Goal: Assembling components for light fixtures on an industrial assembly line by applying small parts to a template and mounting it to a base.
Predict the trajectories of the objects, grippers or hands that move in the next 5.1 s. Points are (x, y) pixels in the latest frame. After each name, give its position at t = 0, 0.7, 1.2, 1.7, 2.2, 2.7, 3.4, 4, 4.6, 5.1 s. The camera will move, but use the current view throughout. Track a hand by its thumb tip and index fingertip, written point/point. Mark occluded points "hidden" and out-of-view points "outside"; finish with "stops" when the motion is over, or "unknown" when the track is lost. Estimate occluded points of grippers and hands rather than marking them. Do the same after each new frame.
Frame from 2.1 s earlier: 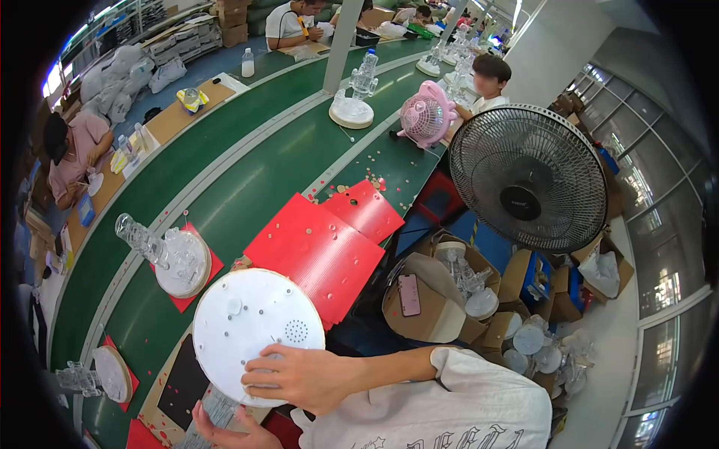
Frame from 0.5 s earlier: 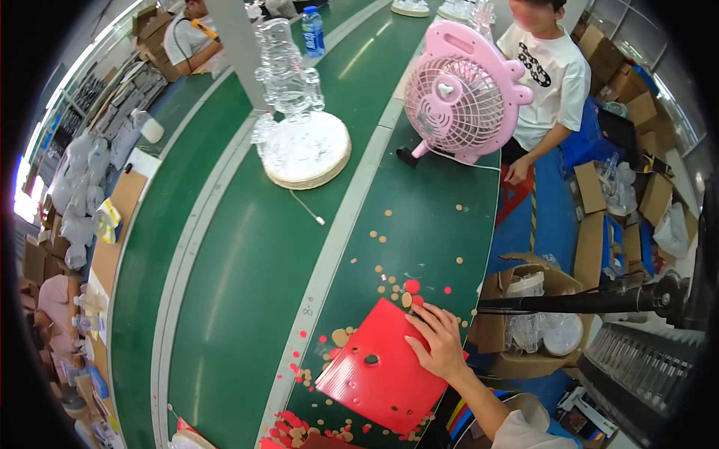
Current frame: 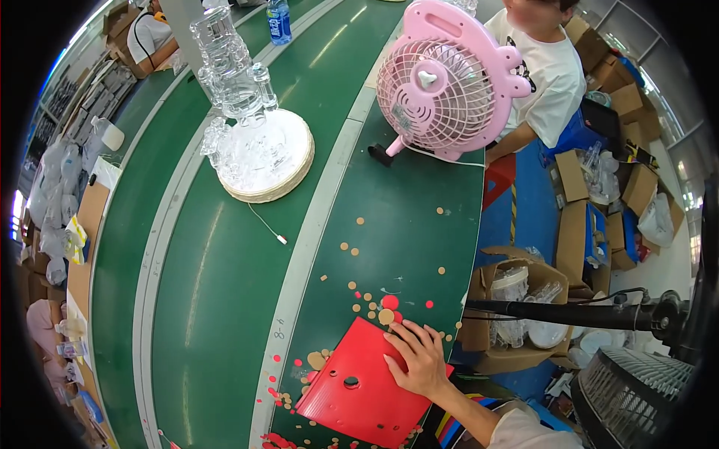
red and tan punched cardboard sheet: (366, 385) (366, 385) (366, 385) (366, 385) (366, 385) (366, 385) (362, 328) (382, 309) hidden outside
left hand: (218, 410)/(213, 398) (205, 429)/(206, 412) unknown
right hand: (388, 357)/(388, 335) (393, 345)/(392, 333) (407, 343)/(397, 327) unknown

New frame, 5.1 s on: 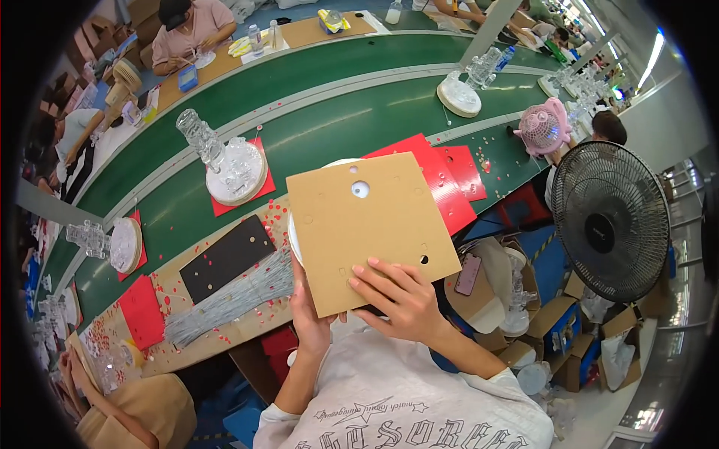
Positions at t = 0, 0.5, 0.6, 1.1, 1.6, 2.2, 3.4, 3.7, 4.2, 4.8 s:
red and tan punched cardboard sheet: (371, 232) (356, 221) (357, 222) (354, 221) (355, 228) (362, 249) (373, 231) (370, 227) (371, 225) (365, 221)
left hand: (304, 284)/(299, 249) (316, 282)/(300, 249) (314, 284)/(301, 255) (314, 276)/(288, 255) (319, 284)/(307, 266) (310, 241)/(294, 200) (341, 263)/(353, 215) (350, 266)/(361, 217) (369, 302)/(384, 249) (365, 302)/(375, 253)
right hand: (362, 305)/(354, 280) (390, 278)/(390, 247) (419, 253)/(422, 228) (416, 248)/(420, 222) (417, 254)/(417, 237) (397, 244)/(400, 210) (436, 248)/(437, 237) (429, 264)/(423, 248) (435, 258)/(435, 234) (421, 267)/(423, 235)

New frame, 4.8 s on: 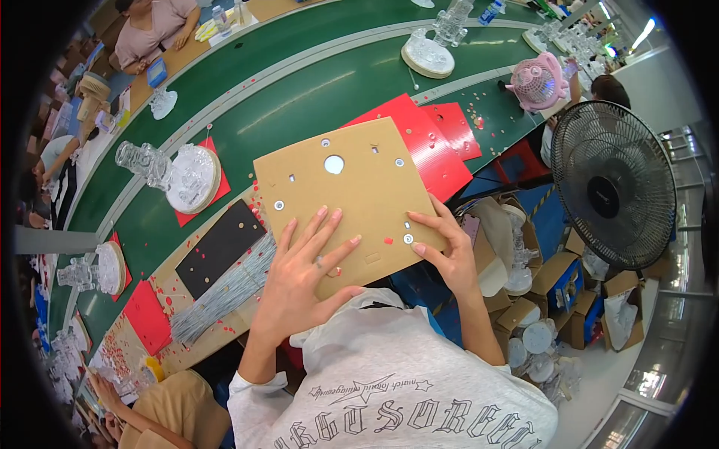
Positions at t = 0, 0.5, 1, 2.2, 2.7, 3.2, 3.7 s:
left hand: (356, 293)/(361, 241) (324, 264)/(340, 228) (320, 257)/(330, 229) (371, 249)/(361, 217) (369, 251)/(361, 220) (379, 285)/(378, 232) (390, 278)/(398, 225)
right hand: (415, 247)/(413, 213) (375, 268)/(370, 255) (358, 328)/(353, 324) (320, 272)/(316, 266) (328, 272)/(324, 264) (469, 238)/(465, 241) (436, 219)/(418, 209)

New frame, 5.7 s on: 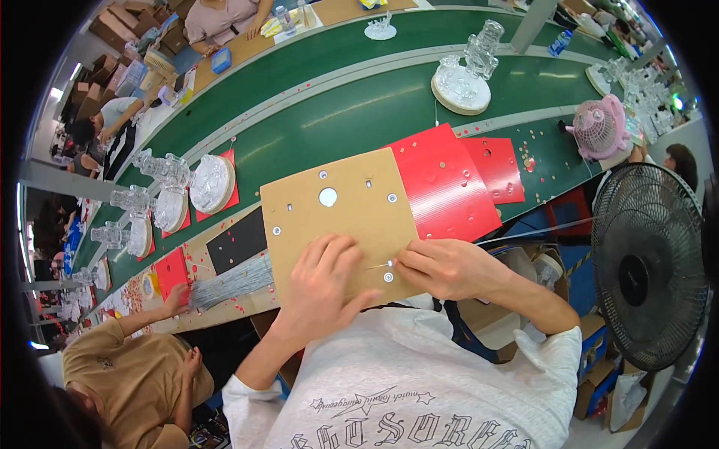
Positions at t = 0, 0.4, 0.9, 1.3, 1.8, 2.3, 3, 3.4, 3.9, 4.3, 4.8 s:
red and tan punched cardboard sheet: (342, 230) (347, 236) (352, 236) (351, 241) (353, 239) (353, 237) (352, 238) (351, 234) (358, 235) (363, 237) (363, 241)
silver twist-tie wire: (483, 241) (414, 232) (449, 244) (432, 247) (434, 252) (436, 251) (434, 252) (428, 256) (423, 249) (424, 250) (428, 257)
left hand: (376, 295)/(366, 262) (392, 271)/(389, 258) (344, 276)/(334, 275) (338, 296)/(284, 244) (329, 297)/(288, 244) (330, 297)/(290, 244) (335, 298)/(291, 246) (346, 294)/(320, 246) (349, 292)/(326, 256) (334, 287)/(331, 294) (328, 272)/(326, 260)
right hand: (421, 276)/(406, 262) (402, 302)/(406, 243) (377, 290)/(359, 259) (376, 277)/(347, 277) (379, 293)/(342, 283) (380, 289)/(344, 279) (384, 292)/(354, 286) (394, 289)/(362, 279) (385, 291)/(358, 275) (389, 306)/(363, 280) (386, 316)/(355, 294)

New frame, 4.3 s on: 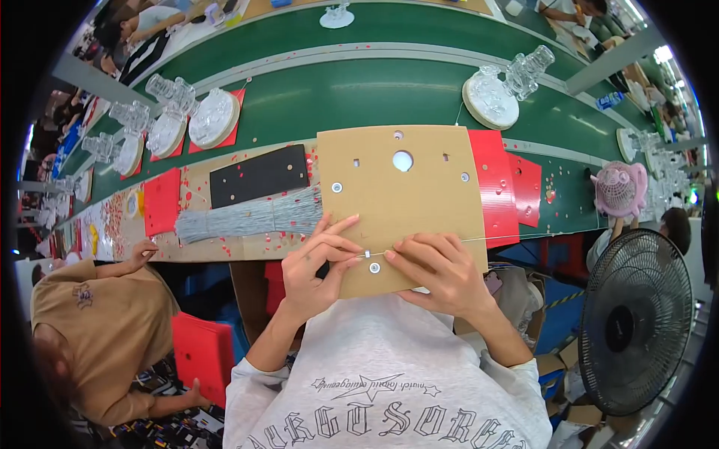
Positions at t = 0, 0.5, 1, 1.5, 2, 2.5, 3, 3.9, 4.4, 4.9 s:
red and tan punched cardboard sheet: (401, 210) (398, 214) (410, 210) (408, 224) (409, 227) (413, 228) (422, 229) (438, 232) (436, 230) (443, 232)
silver twist-tie wire: (461, 241) (458, 250) (516, 233) (478, 226) (482, 232) (490, 233) (504, 251) (507, 224) (507, 236) (507, 251)
left hand: (353, 255)/(349, 261) (351, 237)/(355, 223) (416, 272)/(447, 236) (439, 238)/(439, 175) (436, 249)/(441, 187) (438, 253)/(443, 192) (447, 258)/(452, 186) (404, 193)/(390, 192) (393, 200)/(370, 135) (396, 200)/(382, 139)
right hand: (403, 291)/(390, 255) (396, 300)/(377, 268) (572, 212)/(571, 190) (481, 193)/(466, 176) (473, 199)/(458, 182) (477, 205)/(470, 186) (482, 210)/(477, 194) (437, 202)/(432, 186) (438, 214)/(414, 190) (441, 212)/(425, 190)

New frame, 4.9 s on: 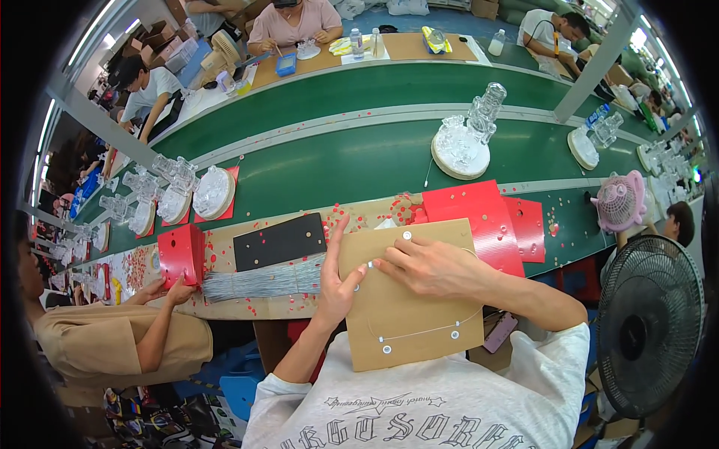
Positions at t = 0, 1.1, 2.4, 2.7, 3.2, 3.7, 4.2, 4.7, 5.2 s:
red and tan punched cardboard sheet: (410, 294) (425, 291) (422, 275) (425, 277) (425, 282) (426, 267) (433, 287) (429, 276) (436, 274)
silver twist-tie wire: (480, 305) (480, 309) (466, 270) (465, 275) (447, 312) (448, 309) (448, 331) (442, 324) (442, 322)
left hand: (361, 268)/(343, 213) (376, 269)/(375, 227) (363, 255)/(367, 253) (363, 257)/(365, 255) (374, 260)/(375, 256) (382, 256)/(374, 234) (394, 264)/(390, 262) (408, 243)/(414, 233) (424, 237)/(426, 233)
right hand: (407, 275)/(388, 256) (425, 278)/(414, 263) (459, 305)/(469, 274) (472, 279)/(481, 250) (451, 255)/(449, 220) (415, 226)/(415, 198) (429, 246)/(421, 238) (438, 238)/(431, 232) (441, 238)/(440, 231)

